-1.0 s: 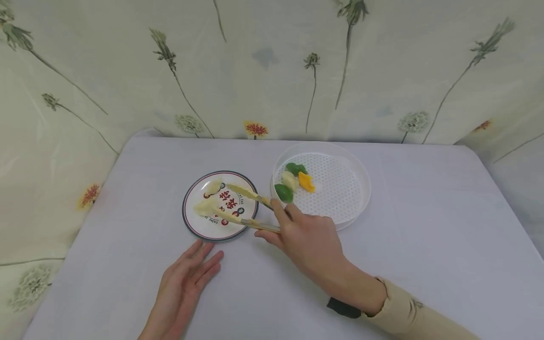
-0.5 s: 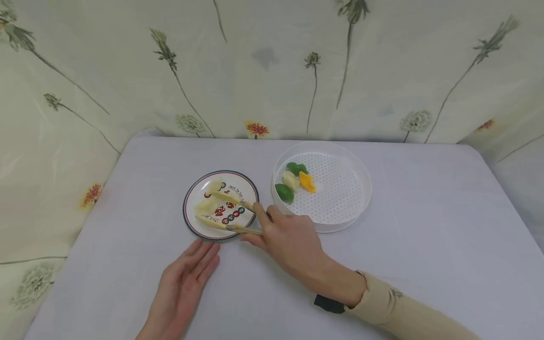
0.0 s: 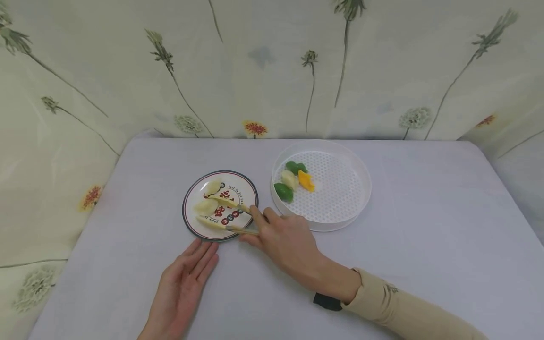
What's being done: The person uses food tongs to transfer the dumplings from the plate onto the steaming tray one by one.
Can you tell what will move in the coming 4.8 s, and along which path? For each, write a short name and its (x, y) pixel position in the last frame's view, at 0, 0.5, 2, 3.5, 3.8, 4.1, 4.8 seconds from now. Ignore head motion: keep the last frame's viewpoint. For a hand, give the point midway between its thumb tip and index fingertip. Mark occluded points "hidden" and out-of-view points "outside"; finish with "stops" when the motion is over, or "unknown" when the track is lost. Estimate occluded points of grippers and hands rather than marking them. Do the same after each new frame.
yellow-tipped metal food tongs: (239, 218) (239, 219) (310, 207) (337, 216) (335, 215) (329, 211) (279, 213)
pale white dumpling: (206, 207) (208, 208) (269, 185) (302, 195) stops
right hand: (257, 221) (258, 221) (323, 212) (354, 225) (352, 223) (343, 217) (296, 218)

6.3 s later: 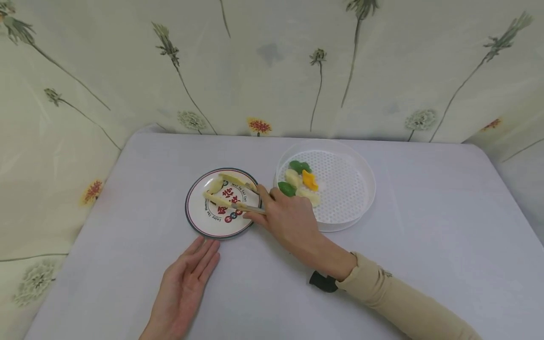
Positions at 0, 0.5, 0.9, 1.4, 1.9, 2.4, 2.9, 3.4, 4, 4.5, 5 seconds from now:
yellow-tipped metal food tongs: (245, 197) (246, 198) (252, 194) (273, 189) (306, 188) (337, 185) (356, 187) (360, 192) (358, 190) (348, 190) (308, 202)
pale white dumpling: (216, 186) (217, 186) (222, 181) (240, 174) (270, 167) (301, 164) (321, 166) (326, 173) stops
right hand: (263, 201) (264, 201) (271, 198) (290, 198) (322, 193) (351, 192) (371, 195) (374, 200) (371, 197) (359, 197) (324, 208)

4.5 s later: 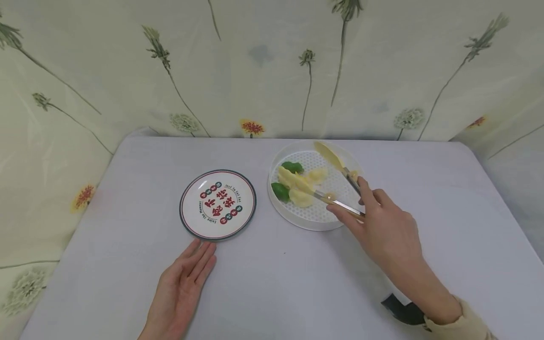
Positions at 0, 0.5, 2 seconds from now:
yellow-tipped metal food tongs: (340, 188) (301, 201) (254, 228)
right hand: (351, 194) (317, 206) (275, 230)

